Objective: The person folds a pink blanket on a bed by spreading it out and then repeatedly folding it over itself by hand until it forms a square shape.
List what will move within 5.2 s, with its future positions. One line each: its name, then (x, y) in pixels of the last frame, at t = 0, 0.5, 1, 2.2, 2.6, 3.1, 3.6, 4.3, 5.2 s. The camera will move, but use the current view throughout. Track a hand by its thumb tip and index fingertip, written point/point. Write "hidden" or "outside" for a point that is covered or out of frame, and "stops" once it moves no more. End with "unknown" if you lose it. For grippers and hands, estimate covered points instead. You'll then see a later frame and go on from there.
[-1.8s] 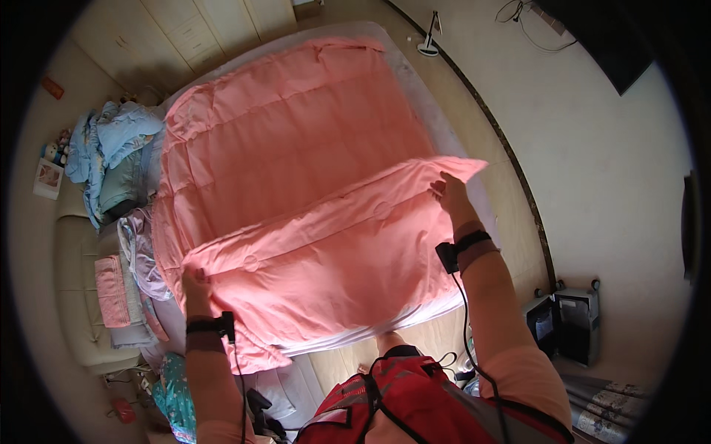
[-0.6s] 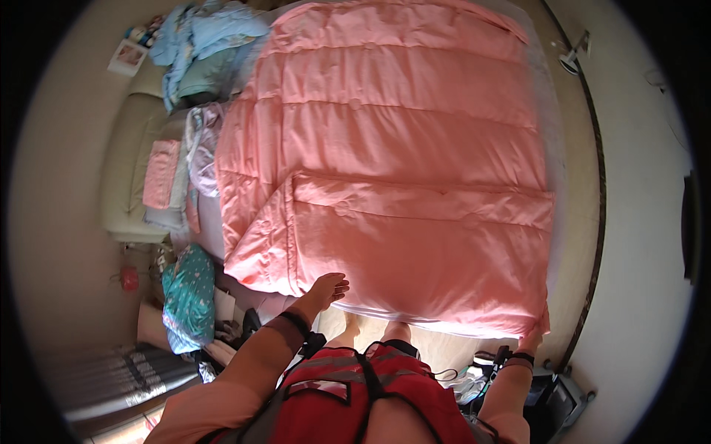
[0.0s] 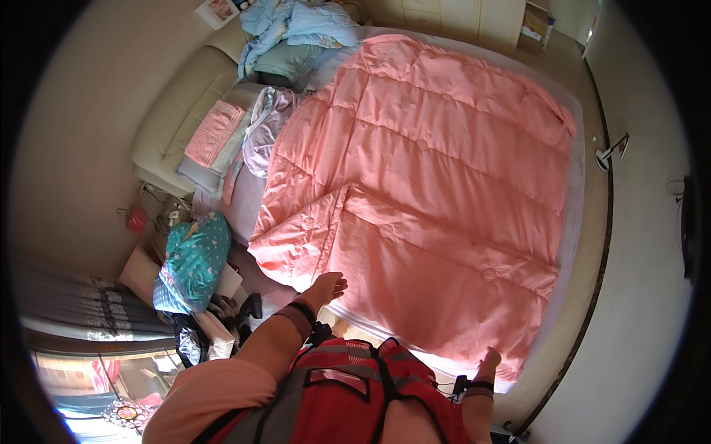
pink quilted blanket: (424, 202) (424, 202) (413, 185) (399, 190) (403, 197) (395, 196) (397, 199) (389, 195) (396, 182)
left hand: (341, 273)/(343, 274) (285, 259)/(288, 260) (253, 244)/(254, 246) (243, 227)/(240, 229) (261, 249)/(264, 257) (267, 250)/(275, 257) (267, 188)/(272, 190) (243, 211)/(235, 211) (259, 168)/(259, 162)
right hand: (489, 348)/(491, 348) (470, 308)/(470, 308) (376, 269)/(379, 269) (336, 274)/(341, 274) (339, 279)/(343, 279) (337, 279)/(340, 280) (338, 282)/(342, 283) (357, 205)/(363, 201) (350, 180)/(354, 177)

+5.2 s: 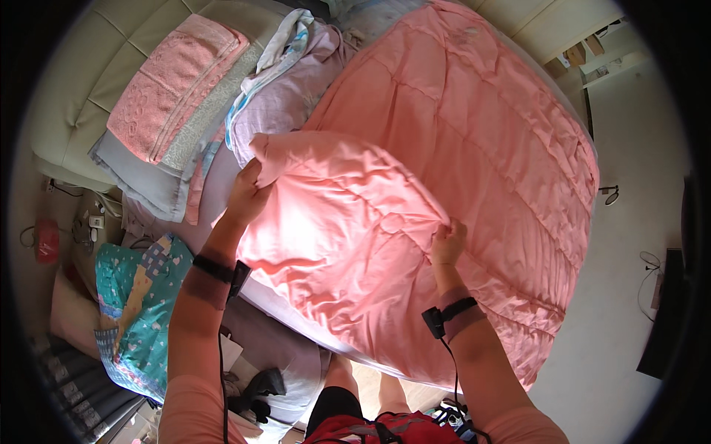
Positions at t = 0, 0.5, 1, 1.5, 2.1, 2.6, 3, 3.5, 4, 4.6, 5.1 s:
pink quilted blanket: (422, 189) (439, 197) (436, 200) (453, 216) (463, 229) (453, 234) (469, 240) (488, 266) (503, 281) (507, 283) (525, 283)
left hand: (276, 176)/(272, 159) (272, 202)/(264, 190) (203, 210)/(177, 202) (254, 141)/(226, 121) (303, 138)/(301, 113) (343, 293)/(336, 272) (335, 348)/(329, 324) (373, 346)/(373, 346) (380, 336)/(383, 334) (370, 340)/(374, 337) (368, 333)/(374, 328)
right hand: (440, 225)/(445, 221) (423, 273)/(437, 256) (404, 320)/(409, 300) (409, 324)/(412, 304) (407, 327)/(412, 303) (407, 323)/(415, 302) (460, 295)/(475, 280) (491, 364)/(493, 361) (510, 383)/(501, 385) (515, 396)/(509, 387) (543, 394)/(541, 388)

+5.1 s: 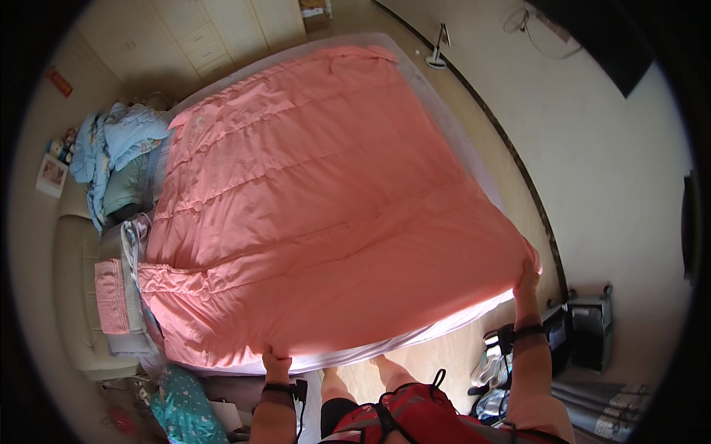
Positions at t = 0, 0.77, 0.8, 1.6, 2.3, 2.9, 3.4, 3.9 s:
pink quilted blanket: (322, 216) (294, 213) (294, 216) (316, 302) (361, 312) (365, 277) (367, 184) (362, 201)
left hand: (267, 343)/(273, 337) (223, 352)/(225, 352) (225, 352)/(227, 354) (264, 406)/(266, 406) (240, 397)/(245, 400) (240, 405)/(246, 400) (172, 234)/(177, 229) (306, 319)/(310, 318)
right hand: (527, 257)/(523, 253) (557, 241)/(556, 230) (561, 243)/(560, 232) (568, 305)/(569, 296) (564, 336)/(564, 332) (558, 308)/(557, 307) (513, 153)/(510, 153) (493, 262)/(500, 264)

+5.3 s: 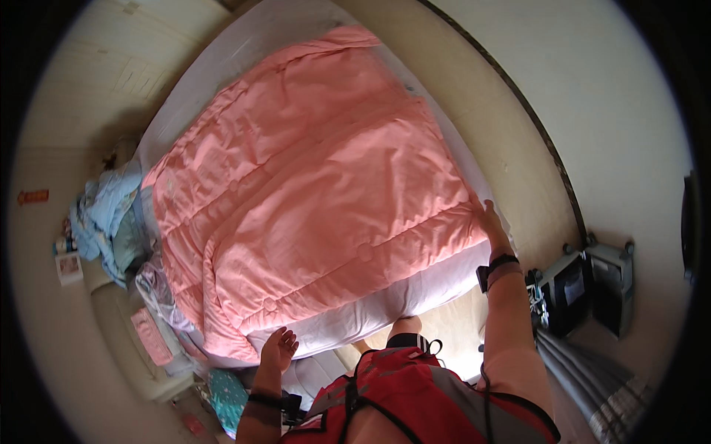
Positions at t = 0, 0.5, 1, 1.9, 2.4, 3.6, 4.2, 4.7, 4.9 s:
pink quilted blanket: (311, 194) (306, 187) (291, 184) (291, 184) (291, 184) (233, 251) (199, 266) (235, 234) (231, 238)
left hand: (279, 332)/(284, 330) (283, 323)/(287, 321) (280, 335)/(284, 332) (252, 351)/(254, 349) (245, 358)/(249, 357) (235, 341)/(242, 337) (160, 301)/(163, 293) (201, 314)/(200, 316) (197, 309)/(198, 310)
right hand: (477, 201)/(486, 203) (510, 213)/(522, 197) (449, 247)/(456, 232) (403, 247)/(405, 241) (315, 295)/(319, 291) (291, 322)/(297, 314) (296, 321)/(303, 314) (310, 327)/(318, 321) (310, 329)/(318, 322)

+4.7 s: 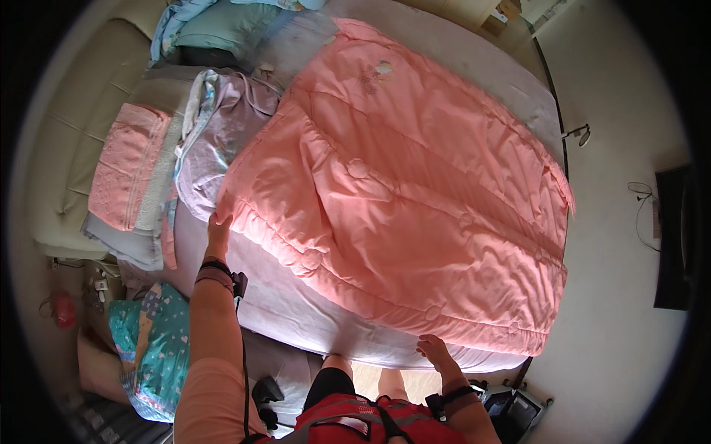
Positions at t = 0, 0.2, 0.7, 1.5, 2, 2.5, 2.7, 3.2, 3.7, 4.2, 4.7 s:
pink quilted blanket: (400, 194) (396, 194) (389, 189) (391, 208) (397, 209) (396, 203) (399, 210) (508, 248) stops
left hand: (231, 215)/(217, 212) (237, 206)/(225, 203) (217, 230)/(207, 229) (239, 179)/(227, 161) (251, 186)/(244, 161) (215, 155)/(196, 146) (228, 203)/(194, 191) (305, 306)/(295, 283) (288, 336)/(283, 327) (388, 367)/(382, 356) (462, 338)/(457, 326)
right hand: (418, 344)/(419, 340) (414, 345)/(415, 341) (411, 336)/(412, 331) (413, 339)/(414, 334) (414, 341)/(415, 337) (414, 349)/(415, 344) (412, 348)/(413, 345) (404, 340)/(407, 334) (461, 343)/(459, 336) (503, 387)/(500, 384) (506, 419)/(502, 419)

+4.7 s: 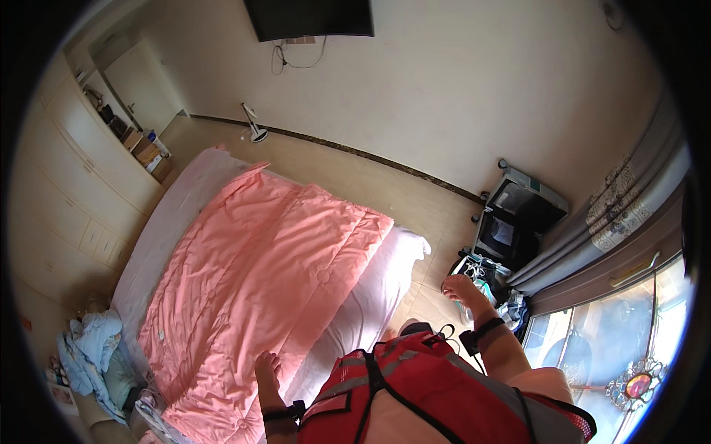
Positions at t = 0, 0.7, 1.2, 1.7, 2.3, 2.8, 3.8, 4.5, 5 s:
pink quilted blanket: (250, 294) (250, 294) (250, 294) (250, 294) (250, 294) (250, 294) (250, 294) (250, 294) (254, 261)
left hand: (269, 355)/(269, 351) (325, 285)/(323, 285) (325, 269)/(322, 270) (331, 223)/(328, 225) (362, 186)/(361, 188) (364, 198)/(362, 204) (330, 217)/(329, 224) (388, 198)/(389, 204) (388, 226)/(388, 230)
right hand: (444, 284)/(444, 288) (483, 222)/(482, 225) (473, 186)/(472, 189) (461, 164)/(459, 166) (440, 120)/(438, 123) (407, 115)/(405, 119) (304, 120)/(304, 123) (260, 168)/(260, 173) (272, 194)/(273, 197)

